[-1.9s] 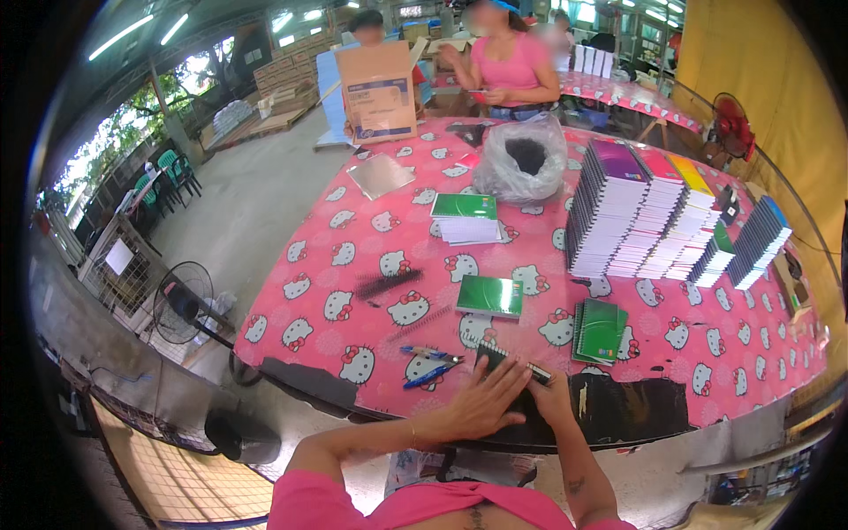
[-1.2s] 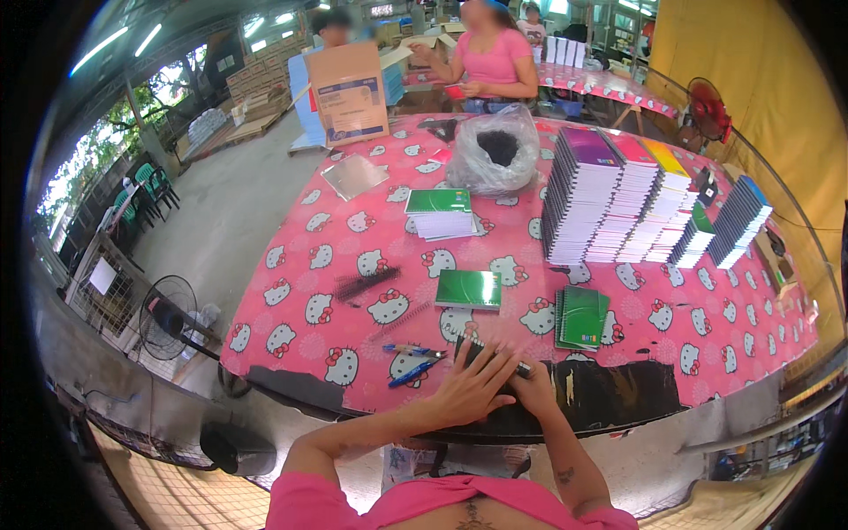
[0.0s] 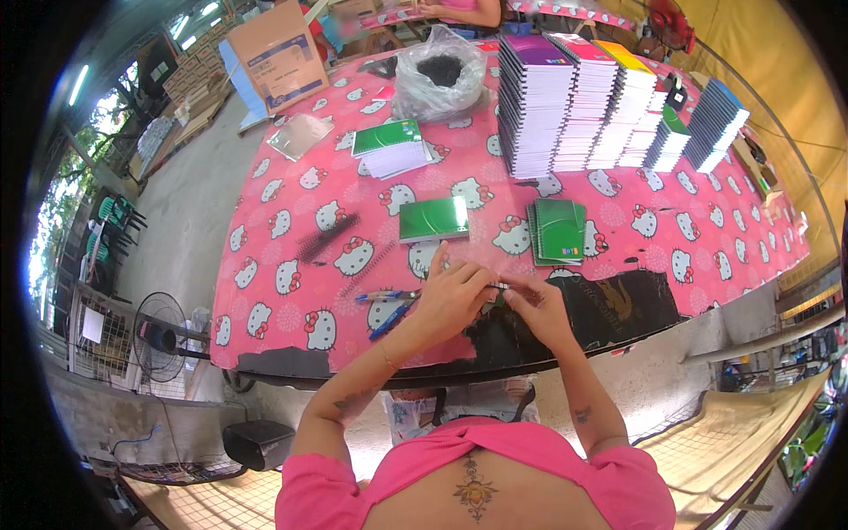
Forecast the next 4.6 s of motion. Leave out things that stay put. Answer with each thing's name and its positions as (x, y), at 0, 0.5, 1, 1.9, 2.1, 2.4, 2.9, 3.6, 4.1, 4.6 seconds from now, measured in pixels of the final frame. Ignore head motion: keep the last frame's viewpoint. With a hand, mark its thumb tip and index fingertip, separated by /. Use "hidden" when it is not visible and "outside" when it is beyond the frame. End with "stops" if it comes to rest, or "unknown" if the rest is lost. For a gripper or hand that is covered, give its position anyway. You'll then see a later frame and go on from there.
small green spiral notebook: (488, 295) (493, 295) (492, 292) (580, 219) (565, 226) (567, 226) (548, 252) (486, 297) stops
blue-handled cutting pliers: (394, 305) (394, 305) (394, 305) (394, 305) (394, 305) (394, 305) (393, 299) (416, 306) (429, 309) (430, 309)
left hand: (493, 291)/(493, 278) (493, 296)/(496, 279) (487, 290)/(491, 275) (450, 232)/(447, 215) (443, 237)/(442, 220) (445, 251)/(446, 229) (407, 313)/(396, 287) (410, 289)/(422, 297) (428, 293)/(438, 307) (429, 296)/(437, 308)
right hand: (507, 292)/(505, 279) (509, 285)/(514, 281) (509, 286)/(513, 274) (591, 229)/(599, 207) (576, 234)/(596, 209) (581, 234)/(595, 215) (543, 282)/(546, 259) (459, 269)/(448, 260) (450, 270)/(433, 270) (452, 269)/(434, 268)

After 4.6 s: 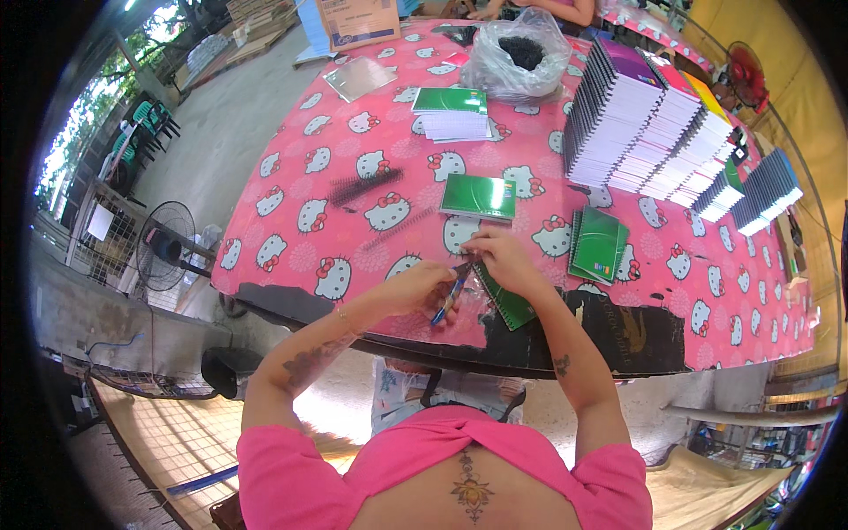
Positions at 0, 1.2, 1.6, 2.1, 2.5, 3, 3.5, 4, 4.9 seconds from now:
small green spiral notebook: (507, 291) (509, 287) (509, 287) (503, 331) (645, 226) (616, 245) (605, 250) stops
small green spiral notebook: (478, 196) (478, 196) (478, 196) (478, 196) (478, 196) (486, 197) (511, 266) (503, 266) (510, 274)
blue-handled cutting pliers: (453, 288) (414, 268) (411, 268) (407, 278) stops
black spiral binding coil: (400, 227) (400, 227) (400, 227) (400, 227) (400, 227) (400, 227) (400, 227) (401, 226) (458, 255)
left hand: (453, 273)/(456, 287) (429, 282)/(428, 252) (435, 278)/(432, 248) (471, 256)/(476, 228) (471, 228)/(474, 200) (473, 224)/(486, 205) (487, 264)/(497, 242) (416, 213)/(412, 201) (508, 287)/(511, 253)
right hand: (482, 253)/(464, 246) (540, 116)/(538, 88) (497, 203)/(507, 165) (502, 371)/(486, 341) (655, 260)/(672, 242) (638, 248)/(634, 238) (513, 275)/(522, 254) (515, 277)/(515, 265) (514, 281)/(509, 265)

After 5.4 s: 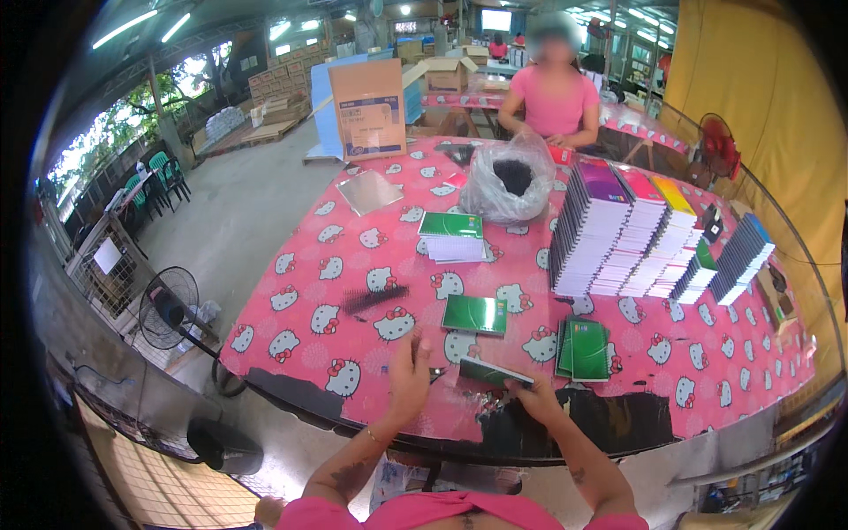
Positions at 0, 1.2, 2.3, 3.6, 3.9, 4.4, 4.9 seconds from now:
small green spiral notebook: (494, 375) (495, 376) (505, 370) (491, 394) (485, 395) (470, 387) (473, 387)
black spiral binding coil: (421, 355) (440, 358) (461, 349) (465, 375) stops
left hand: (437, 348)/(436, 332) (453, 364)/(457, 348) (490, 383)/(477, 337) (487, 395)/(485, 370) (494, 415)/(481, 364) (491, 440)/(486, 391) (500, 430)/(497, 383)
right hand: (505, 384)/(501, 369) (506, 384)/(499, 370) (509, 381)/(508, 368) (492, 402)/(488, 390) (488, 399)/(483, 386) stops

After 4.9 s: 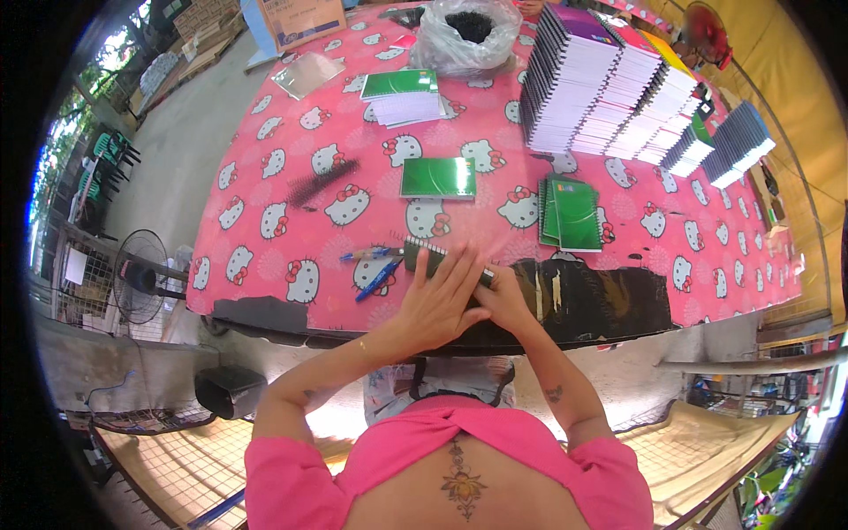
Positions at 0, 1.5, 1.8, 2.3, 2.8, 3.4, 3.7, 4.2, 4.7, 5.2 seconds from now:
small green spiral notebook: (448, 265) (500, 269) (579, 211) (507, 274) (508, 274) (510, 275) (510, 276) (578, 213) (573, 200) (573, 200)
small green spiral notebook: (439, 176) (439, 176) (439, 176) (439, 176) (439, 176) (439, 176) (439, 176) (439, 176) (490, 212) (505, 272)
blue-handled cutting pliers: (378, 264) (378, 264) (378, 264) (384, 265) (454, 277) (451, 278) (446, 272) (427, 263) (416, 264) (400, 265)
left hand: (484, 315)/(474, 258) (488, 255)/(494, 228) (435, 205)/(439, 186) (388, 278)/(386, 247) (452, 252)/(460, 274) (454, 255)/(459, 275) (456, 264)/(452, 256) (438, 253)/(440, 227) (450, 224)/(463, 204) (423, 211)/(417, 180)
right hand: (466, 284)/(458, 261) (505, 280)/(507, 265) (573, 242)/(576, 220) (514, 315)/(503, 294) (510, 318)/(502, 293) (512, 318)/(503, 293) (514, 317)/(504, 293) (567, 260)/(566, 228) (516, 253)/(535, 213) (516, 281)/(518, 267)

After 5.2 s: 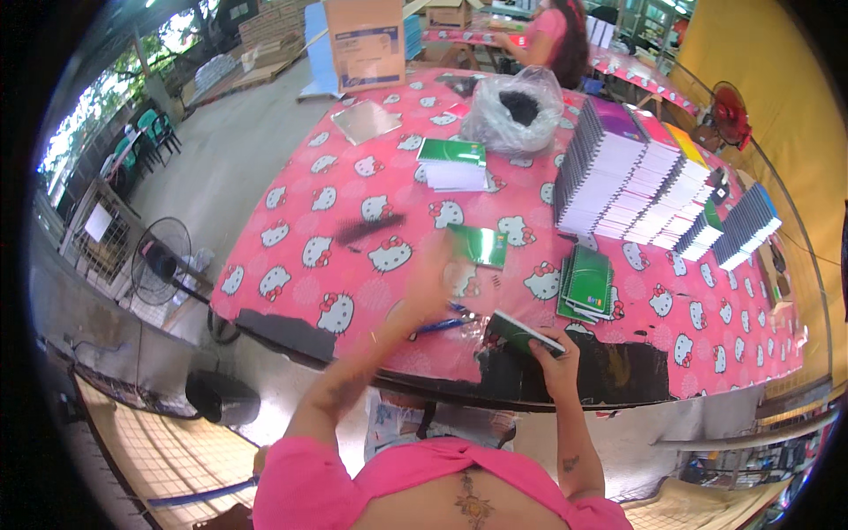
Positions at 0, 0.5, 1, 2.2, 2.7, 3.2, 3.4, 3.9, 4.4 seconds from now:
small green spiral notebook: (525, 337) (521, 335) (519, 335) (519, 343) (520, 340) (512, 341) (506, 344) (503, 351) (510, 350)
black spiral binding coil: hidden (379, 226) (432, 280) (477, 314) (498, 308) (492, 312) (492, 325) (497, 339) (507, 339)
left hand: (462, 272)/(461, 244) (401, 233)/(401, 218) (450, 282)/(457, 266) (483, 331)/(491, 314) (495, 352)/(495, 307) (503, 341)/(498, 287) (499, 356)/(495, 301) (501, 370)/(501, 325) (508, 348)/(502, 333)
right hand: (533, 346)/(536, 334) (526, 344)/(527, 331) (523, 347)/(524, 332) (521, 351)/(521, 336) (515, 345)/(517, 331) (510, 347)/(512, 333) (507, 346)/(508, 329) (503, 355)/(502, 339) (510, 364)/(507, 346)

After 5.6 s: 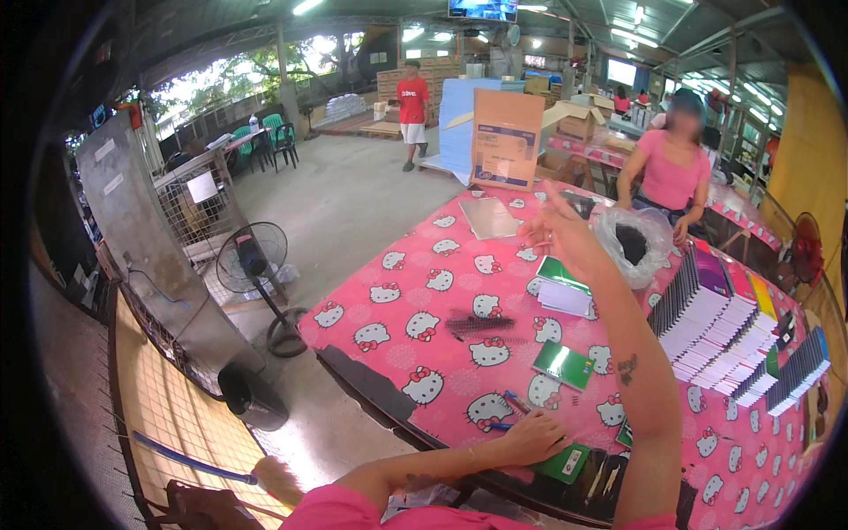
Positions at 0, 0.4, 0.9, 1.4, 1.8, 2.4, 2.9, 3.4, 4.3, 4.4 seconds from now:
right hand: (539, 203)/(547, 185) (531, 202)/(541, 189) (530, 211)/(545, 186) (532, 213)/(543, 189) (533, 216)/(541, 194) (527, 212)/(541, 193) (547, 219)/(551, 199) (769, 277)/(771, 260) (788, 335)/(788, 319) (792, 335)/(791, 319)

